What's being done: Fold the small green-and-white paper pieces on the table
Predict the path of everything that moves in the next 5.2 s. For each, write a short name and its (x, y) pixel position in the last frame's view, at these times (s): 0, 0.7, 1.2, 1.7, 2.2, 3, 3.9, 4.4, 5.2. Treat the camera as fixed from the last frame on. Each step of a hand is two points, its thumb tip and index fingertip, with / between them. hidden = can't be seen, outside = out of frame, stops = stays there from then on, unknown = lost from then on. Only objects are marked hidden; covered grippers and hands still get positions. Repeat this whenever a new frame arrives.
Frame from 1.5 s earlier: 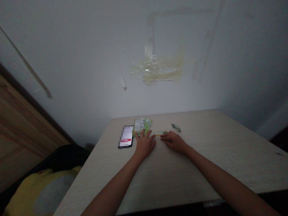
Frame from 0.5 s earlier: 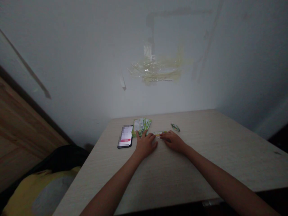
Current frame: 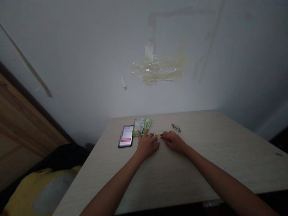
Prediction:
left hand: (159, 143)/(158, 139) (162, 146)/(160, 140) (162, 148)/(162, 141) (162, 147)/(162, 141) (158, 142)/(159, 138) (156, 140)/(155, 136) (157, 142)/(159, 137) (158, 143)/(159, 139) (156, 142)/(158, 139)

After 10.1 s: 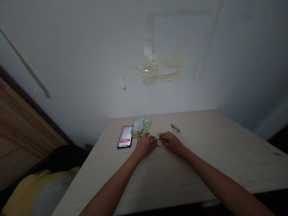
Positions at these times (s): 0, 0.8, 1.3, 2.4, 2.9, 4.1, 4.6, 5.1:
right hand: (162, 141)/(158, 140) (161, 141)/(158, 140) (162, 139)/(158, 138) (162, 137)/(159, 135) (161, 139)/(157, 138) (161, 140)/(157, 139) (162, 140)/(157, 140) (161, 143)/(159, 145)

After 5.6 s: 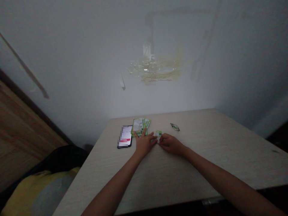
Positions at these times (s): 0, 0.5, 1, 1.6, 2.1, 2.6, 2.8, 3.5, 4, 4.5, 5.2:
right hand: (161, 145)/(160, 148) (161, 141)/(159, 141) (161, 143)/(160, 145) (161, 142)/(160, 142) (160, 140)/(160, 140) (159, 136)/(159, 135) (160, 136)/(158, 134) (160, 136)/(158, 134) (161, 136)/(158, 132) (161, 137)/(158, 137) (161, 142)/(160, 142)

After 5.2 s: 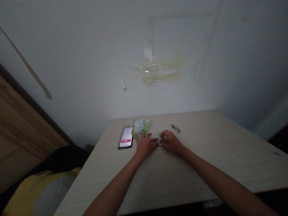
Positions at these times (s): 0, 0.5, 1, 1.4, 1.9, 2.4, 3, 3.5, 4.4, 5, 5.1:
left hand: (158, 144)/(158, 139) (158, 144)/(157, 139) (158, 144)/(157, 139) (158, 144)/(157, 140) (158, 144)/(158, 139) (158, 144)/(156, 136) (157, 146)/(156, 136) (155, 141)/(154, 130) (156, 142)/(157, 137) (156, 143)/(158, 140) (156, 142)/(158, 141)
right hand: (161, 143)/(161, 143) (163, 146)/(161, 147) (163, 147)/(161, 149) (163, 148)/(161, 150) (163, 143)/(160, 143) (162, 141)/(160, 134) (162, 140)/(162, 134) (165, 134)/(166, 134) (161, 142)/(161, 139) (164, 137)/(161, 132) (164, 138)/(162, 133)

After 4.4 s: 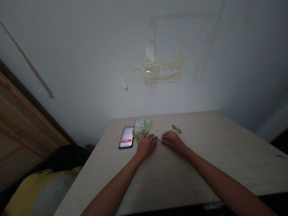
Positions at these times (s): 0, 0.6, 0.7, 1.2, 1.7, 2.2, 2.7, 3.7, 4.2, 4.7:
green-and-white folded paper strip: (160, 136) (161, 141) stops
right hand: (162, 142)/(162, 140) (165, 138)/(162, 133) (165, 139)/(162, 134) (165, 139)/(164, 139) (165, 138)/(165, 136) (166, 138)/(164, 137) (166, 138)/(164, 137) (167, 139)/(165, 138) (166, 139)/(164, 138) (165, 142)/(162, 140)

